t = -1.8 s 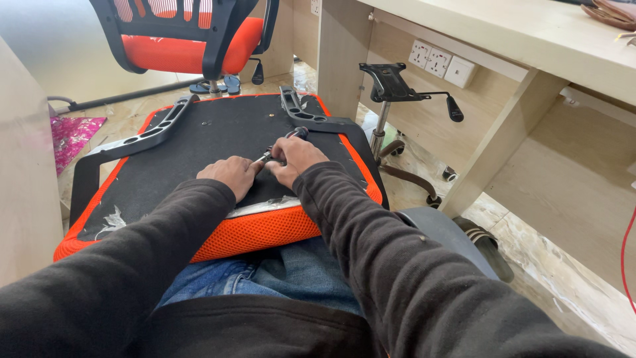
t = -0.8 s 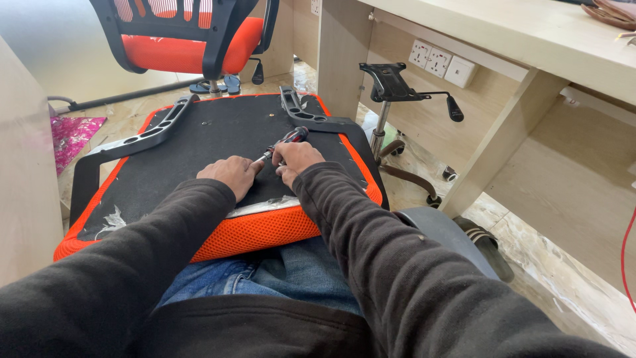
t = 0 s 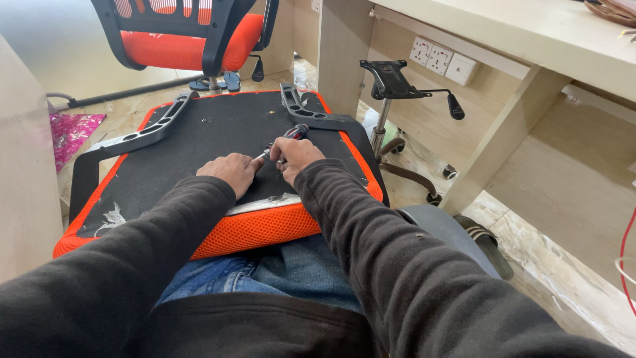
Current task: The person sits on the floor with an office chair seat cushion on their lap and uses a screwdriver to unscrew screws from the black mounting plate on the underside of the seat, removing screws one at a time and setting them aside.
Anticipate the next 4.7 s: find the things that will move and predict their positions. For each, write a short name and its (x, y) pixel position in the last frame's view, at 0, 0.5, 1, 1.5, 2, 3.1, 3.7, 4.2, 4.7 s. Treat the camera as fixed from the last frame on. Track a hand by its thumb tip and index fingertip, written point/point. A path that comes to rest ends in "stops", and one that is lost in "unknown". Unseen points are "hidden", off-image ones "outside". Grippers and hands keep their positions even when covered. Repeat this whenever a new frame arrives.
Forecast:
red and black screwdriver: (278, 142) (279, 142) (277, 144) (280, 144) (281, 146) (288, 148) (291, 146) (278, 140) (272, 137)
left hand: (262, 160)/(253, 180) (261, 160)/(254, 179) (261, 160)/(254, 178) (259, 163)/(256, 171) (259, 172)/(257, 164) (247, 165)/(245, 163) (243, 146)/(250, 144) (248, 152)/(249, 145) (249, 152)/(250, 143)
right hand: (281, 167)/(275, 159) (286, 166)/(272, 155) (288, 159)/(275, 149) (270, 171)/(274, 164) (264, 167)/(268, 161) (272, 164)/(266, 156) (257, 168)/(252, 163) (249, 162)/(265, 151) (252, 164)/(261, 149)

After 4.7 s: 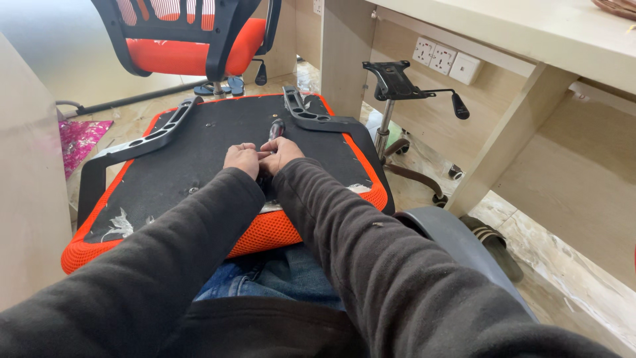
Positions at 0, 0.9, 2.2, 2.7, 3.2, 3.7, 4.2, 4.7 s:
red and black screwdriver: (273, 138) (265, 143) stops
left hand: (251, 153)/(252, 144) (255, 160)/(256, 164) (261, 168)/(252, 173) (261, 167)/(253, 172) stops
right hand: (253, 165)/(262, 150) (264, 155)/(266, 157) (278, 172)/(284, 164) stops

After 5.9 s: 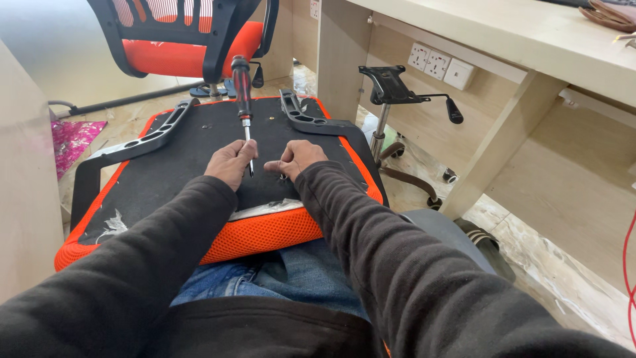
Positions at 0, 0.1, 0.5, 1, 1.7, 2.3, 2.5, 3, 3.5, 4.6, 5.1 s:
red and black screwdriver: (245, 113) (251, 114) (291, 117) (296, 109) (287, 106) (286, 108) (285, 108) (281, 109) (276, 110) stops
left hand: (251, 142)/(254, 160) (256, 144)/(258, 161) (278, 158)/(280, 160) (283, 172)/(280, 167) (286, 170)/(279, 166) (285, 171)/(281, 167) (285, 171)/(281, 165) stops
right hand: (266, 166)/(286, 166) (267, 153)/(283, 162) (276, 131)/(272, 139) (287, 128)/(283, 129) (278, 130)/(278, 131) (274, 133)/(278, 133) (280, 132)/(277, 134) (274, 134)/(273, 132) (276, 136)/(269, 136) (273, 140)/(276, 139) (273, 137)/(270, 135)

